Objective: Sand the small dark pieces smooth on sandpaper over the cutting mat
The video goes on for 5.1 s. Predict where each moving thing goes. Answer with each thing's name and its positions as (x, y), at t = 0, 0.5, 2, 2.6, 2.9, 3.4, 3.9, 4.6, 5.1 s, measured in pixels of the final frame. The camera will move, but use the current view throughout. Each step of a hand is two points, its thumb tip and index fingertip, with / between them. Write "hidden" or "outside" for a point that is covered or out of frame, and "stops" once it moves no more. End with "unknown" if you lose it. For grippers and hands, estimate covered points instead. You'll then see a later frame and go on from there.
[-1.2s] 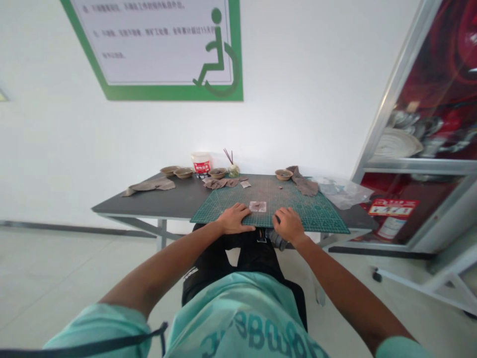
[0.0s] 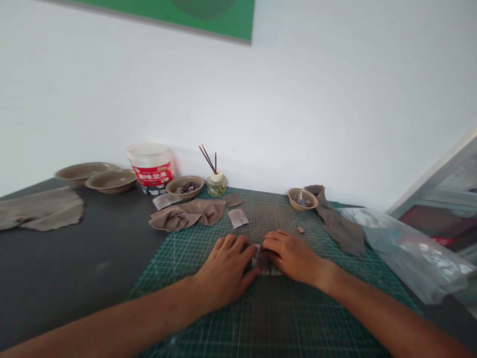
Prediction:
left hand: (258, 270)/(259, 254) (253, 255)/(257, 244) (251, 265)/(251, 255) (250, 266)/(248, 256) (249, 271)/(251, 258) stops

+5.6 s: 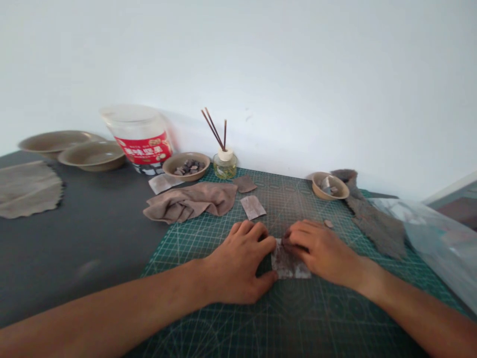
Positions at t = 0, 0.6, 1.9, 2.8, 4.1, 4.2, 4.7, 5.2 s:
small dark flat piece: (286, 243) (287, 242) (294, 253) (288, 239) (291, 240) (288, 257) (283, 245) (292, 258)
right hand: (292, 254)/(293, 259) (290, 255)/(290, 262) (296, 261)/(300, 269) (293, 253)/(294, 260) (292, 250)/(297, 257) (292, 260)/(298, 267) (292, 253)/(295, 261) (298, 266)/(300, 272)

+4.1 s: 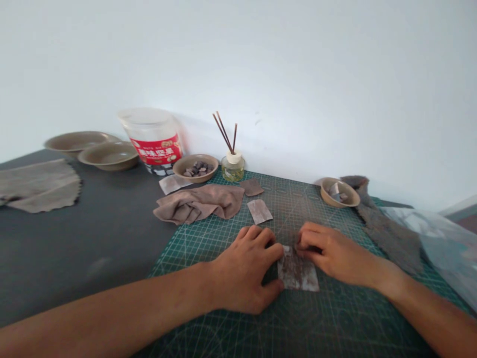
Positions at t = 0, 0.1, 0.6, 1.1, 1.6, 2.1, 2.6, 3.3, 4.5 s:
small dark flat piece: (298, 248) (295, 265) (290, 253) (298, 267) (295, 245) (291, 265) (302, 252) (298, 268) (302, 239)
left hand: (280, 289)/(278, 266) (280, 289)/(279, 267) (280, 289)/(279, 266) (281, 290)/(279, 266) (280, 289)/(277, 266) (280, 289)/(278, 267) (281, 289)/(280, 265) (280, 289)/(279, 266) (295, 255)/(299, 240)
right hand: (299, 259)/(304, 267) (299, 269)/(305, 277) (299, 262)/(302, 271) (305, 276)/(308, 282) (301, 262)/(307, 270) (303, 269)/(308, 277) (304, 263)/(308, 271) (302, 268)/(307, 276) (309, 240)/(310, 243)

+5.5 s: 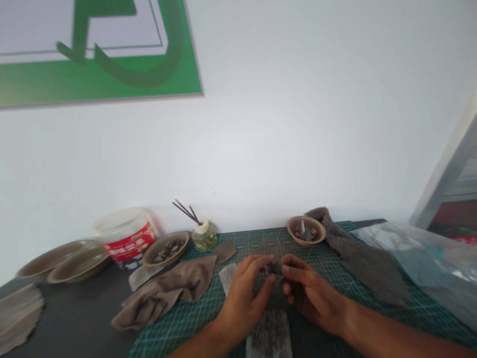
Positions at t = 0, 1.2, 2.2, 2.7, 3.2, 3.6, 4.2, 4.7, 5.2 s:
small dark flat piece: (275, 268) (274, 273) (266, 274) (259, 266) (261, 267) (261, 266) (272, 275) (273, 277) (277, 279)
left hand: (269, 277)/(274, 261) (272, 282)/(276, 269) (273, 279)/(272, 271) (267, 268)/(265, 262) (267, 269)/(266, 263) (268, 271)/(266, 264) (266, 281)/(267, 271) (269, 285)/(272, 275) (273, 288)/(277, 291)
right hand: (280, 269)/(282, 269) (279, 261)/(277, 272) (314, 238)/(311, 236) (298, 297)/(289, 279) (330, 316)/(317, 305) (313, 259)/(313, 253) (275, 279)/(261, 271) (280, 286)/(276, 275) (284, 283)/(278, 274)

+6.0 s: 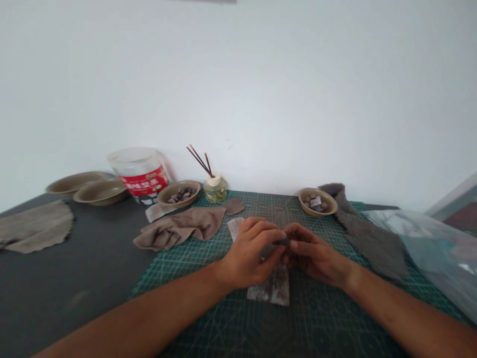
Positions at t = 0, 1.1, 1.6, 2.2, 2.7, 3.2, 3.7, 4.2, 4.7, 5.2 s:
small dark flat piece: (284, 242) (286, 242) (276, 271) (264, 276) (269, 275) (262, 277) (271, 278) (270, 265) (262, 283) (271, 267)
left hand: (280, 247)/(286, 240) (282, 248)/(288, 237) (257, 285)/(267, 265) (253, 294)/(259, 273) (254, 297)/(255, 274) stops
right hand: (291, 245)/(285, 237) (292, 243)/(288, 236) (275, 279)/(270, 274) (266, 287)/(267, 287) (272, 290)/(268, 291) (270, 288)/(270, 293) (273, 284)/(275, 289) (273, 280)/(275, 284) (269, 284)/(271, 287) (271, 282)/(273, 284)

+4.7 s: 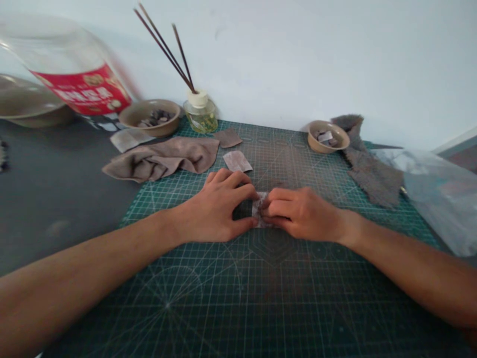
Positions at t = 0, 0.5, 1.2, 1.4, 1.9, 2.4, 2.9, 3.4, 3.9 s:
small dark flat piece: (263, 210) (273, 196) (273, 205) (270, 194) (269, 212) (268, 199) (266, 211) (269, 196) (267, 210)

